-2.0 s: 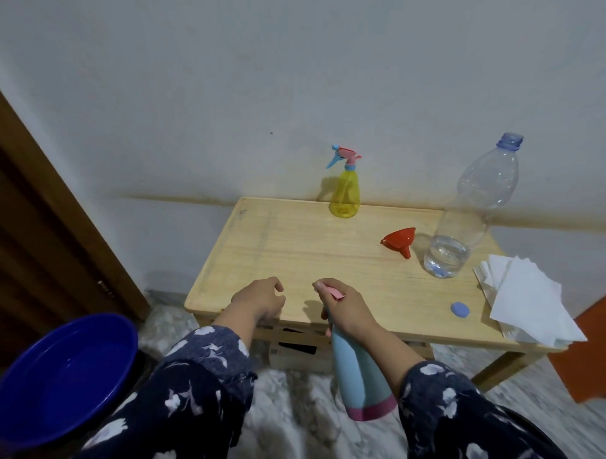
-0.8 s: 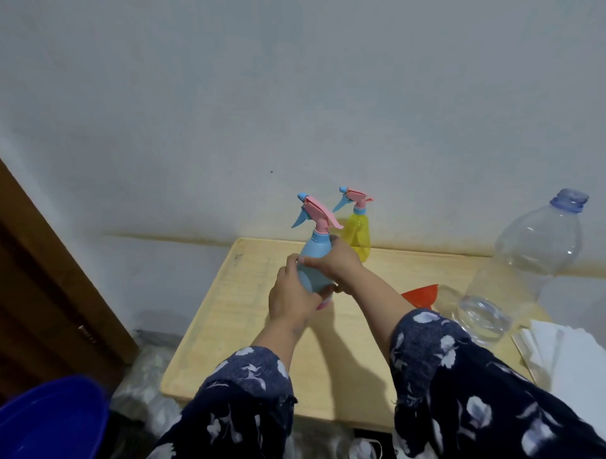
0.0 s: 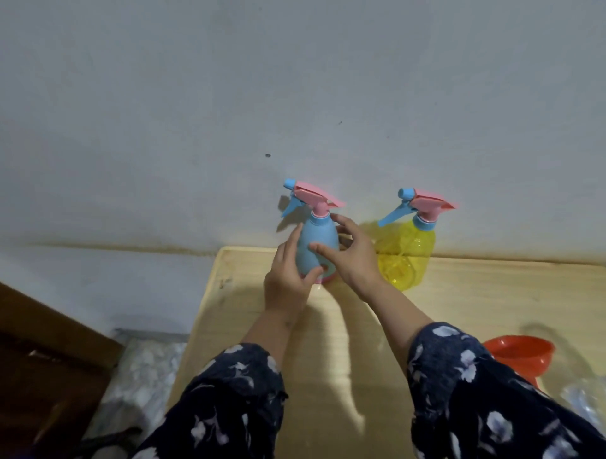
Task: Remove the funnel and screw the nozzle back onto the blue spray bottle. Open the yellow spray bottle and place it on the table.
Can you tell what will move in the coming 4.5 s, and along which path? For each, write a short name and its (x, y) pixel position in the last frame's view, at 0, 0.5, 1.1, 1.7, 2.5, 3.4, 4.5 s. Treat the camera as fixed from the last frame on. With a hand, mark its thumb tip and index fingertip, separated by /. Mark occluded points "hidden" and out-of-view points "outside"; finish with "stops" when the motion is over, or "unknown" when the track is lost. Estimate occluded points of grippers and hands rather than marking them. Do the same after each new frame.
yellow spray bottle: (410, 256) (410, 256) (408, 250) (436, 306) (475, 360) (394, 390) (330, 358)
pink and blue spray nozzle with tube: (426, 205) (426, 205) (419, 199) (431, 196) (466, 218) (402, 259) (458, 343)
left hand: (320, 269)/(298, 226) (333, 286)/(303, 265) (423, 267)/(386, 224) (475, 304)/(414, 243) (506, 359)/(426, 254) (424, 399)/(358, 300) (356, 378)/(327, 296)
right hand: (307, 244)/(327, 216) (354, 266)/(351, 244) (410, 221)/(425, 186) (428, 224)/(445, 184) (463, 267)/(499, 196) (430, 314)/(444, 231) (482, 384)/(474, 344)

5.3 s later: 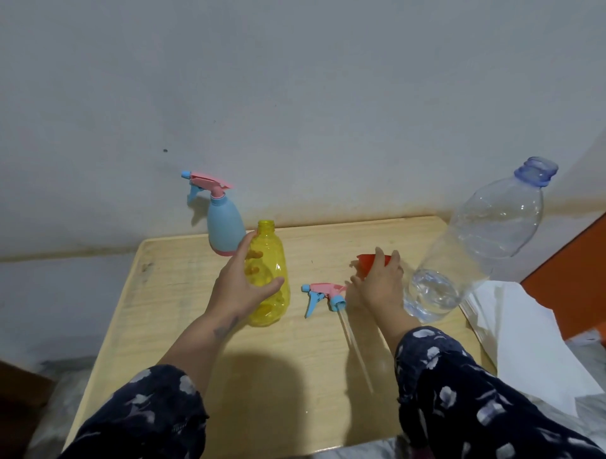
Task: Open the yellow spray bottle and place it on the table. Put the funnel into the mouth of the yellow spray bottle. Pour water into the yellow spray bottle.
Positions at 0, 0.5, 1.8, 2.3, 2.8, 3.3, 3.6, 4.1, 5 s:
yellow spray bottle: (267, 275) (274, 282) (279, 306) (286, 306) (288, 307) stops
red funnel: (369, 264) (364, 259) (277, 247) (282, 262) stops
clear plastic water bottle: (481, 241) (481, 241) (481, 241) (481, 241) (471, 243) (420, 256) (415, 310) (433, 323) (437, 297)
left hand: (283, 277)/(256, 231) (290, 284)/(262, 237) (297, 313)/(270, 259) (301, 315)/(266, 274) (301, 318)/(263, 285) stops
right hand: (353, 277)/(380, 249) (360, 264)/(373, 249) (274, 265)/(297, 229) (444, 256)/(486, 226) (453, 232)/(547, 194) (397, 252)/(439, 177) (370, 303)/(355, 219) (379, 331)/(336, 247) (393, 324)/(327, 251)

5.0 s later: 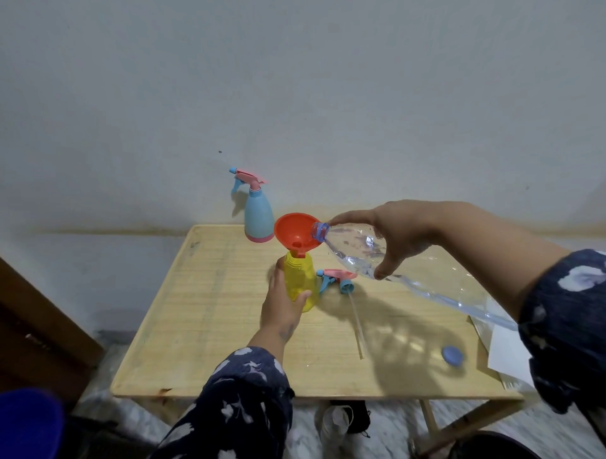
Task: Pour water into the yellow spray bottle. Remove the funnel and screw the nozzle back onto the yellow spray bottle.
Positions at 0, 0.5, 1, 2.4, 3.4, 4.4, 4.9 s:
clear plastic water bottle: (421, 270) (417, 253) (420, 253) (412, 259) (430, 218) stops
left hand: (309, 289)/(281, 255) (308, 288)/(281, 255) (309, 289)/(280, 256) (307, 290)/(281, 256) (307, 293)/(283, 257) (300, 280)/(285, 247) (299, 280)/(286, 245)
right hand: (375, 277)/(328, 218) (370, 263)/(323, 202) (373, 263)/(326, 203) (381, 238)/(408, 169) (410, 222)/(472, 174) (271, 240)/(317, 214) (269, 241)/(312, 210)

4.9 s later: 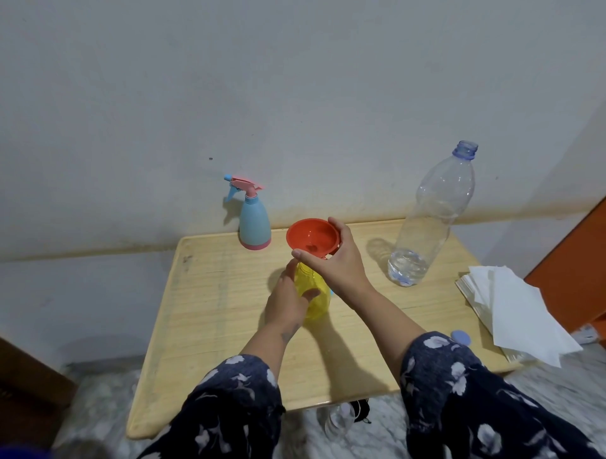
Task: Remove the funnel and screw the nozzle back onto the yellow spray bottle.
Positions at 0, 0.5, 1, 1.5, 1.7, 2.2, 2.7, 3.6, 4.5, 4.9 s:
yellow spray bottle: (312, 291) (313, 290) (313, 289) (313, 285) (313, 284) (313, 282) (315, 280) (294, 295) (313, 270) (317, 247)
pink and blue spray nozzle with tube: (340, 276) (340, 276) (340, 276) (340, 276) (340, 276) (340, 276) (335, 276) (354, 182) (329, 170) (321, 166)
red funnel: (312, 238) (313, 238) (314, 238) (321, 232) (335, 221) (360, 244) (360, 254) stops
left hand: (315, 286)/(296, 252) (317, 287)/(296, 253) (316, 286)/(296, 253) (317, 289)/(303, 257) (322, 291)/(301, 255) (324, 294)/(305, 258) (329, 291)/(306, 254) (308, 300)/(295, 255) (330, 268)/(305, 227) (334, 240)/(307, 200)
right hand: (293, 252)/(328, 215) (295, 252)/(329, 215) (296, 252)/(327, 214) (307, 235)/(337, 217) (326, 215)/(351, 213) (344, 242)/(376, 229) (345, 258)/(347, 250) (352, 189)/(364, 180) (326, 180)/(341, 167) (324, 187)/(334, 162)

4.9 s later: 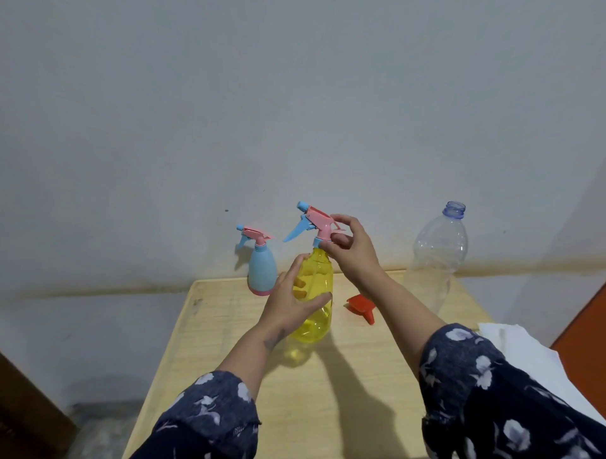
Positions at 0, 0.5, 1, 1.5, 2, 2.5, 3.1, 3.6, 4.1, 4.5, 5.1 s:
yellow spray bottle: (313, 297) (317, 305) (316, 312) (316, 309) (316, 306) (307, 308) (400, 439) outside outside outside (320, 337)
pink and blue spray nozzle with tube: (320, 221) (328, 231) (329, 244) (330, 245) (317, 235) (307, 240) (377, 336) (466, 450) outside outside (321, 251)
left hand: (330, 291)/(307, 252) (334, 302)/(310, 258) (333, 311)/(305, 266) (332, 306)/(302, 266) (338, 301)/(301, 263) (327, 303)/(287, 269) (295, 376)/(293, 362) (306, 442)/(304, 421) outside/(272, 445) outside/(251, 438) (322, 339)/(311, 315)
right hand: (320, 241)/(330, 219) (321, 248)/(324, 217) (315, 263)/(320, 223) (308, 257)/(321, 229) (310, 249)/(311, 215) (299, 245)/(310, 213) (362, 320)/(361, 319) (434, 413)/(428, 413) (352, 442)/(343, 432) (301, 432)/(296, 427) (308, 235)/(305, 228)

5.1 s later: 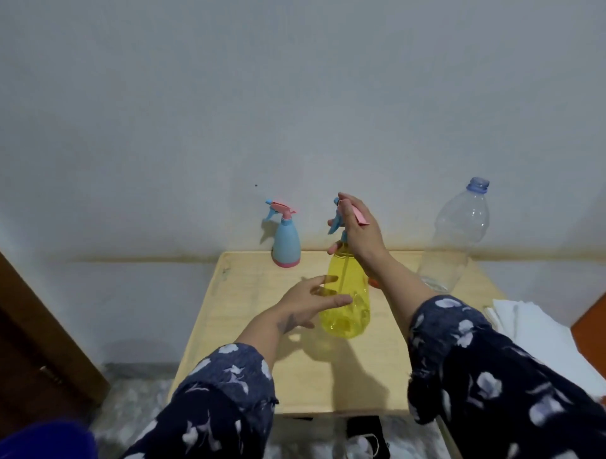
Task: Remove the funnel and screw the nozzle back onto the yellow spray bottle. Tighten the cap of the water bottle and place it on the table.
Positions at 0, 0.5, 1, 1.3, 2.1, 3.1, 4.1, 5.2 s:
yellow spray bottle: (346, 295) (336, 255) (327, 246) stops
pink and blue spray nozzle with tube: (353, 214) (336, 195) (326, 203) stops
clear plastic water bottle: (455, 237) (455, 237) (455, 237) (455, 237) (455, 237) (450, 242) (448, 246) (447, 247)
blue bottle cap: hidden hidden hidden hidden hidden (482, 351) (515, 176) (519, 172)
left hand: (350, 294)/(338, 277) (343, 255)/(324, 240) (329, 252)/(317, 239) (326, 251)/(315, 240) (346, 253)/(348, 243) (482, 221)/(453, 191) stops
right hand: (341, 200)/(337, 196) (319, 234)/(337, 225) (319, 239)/(332, 225) (321, 238)/(331, 223) (361, 273)/(368, 260) (472, 356)/(465, 350) (473, 183)/(466, 172) (469, 178)/(473, 172)

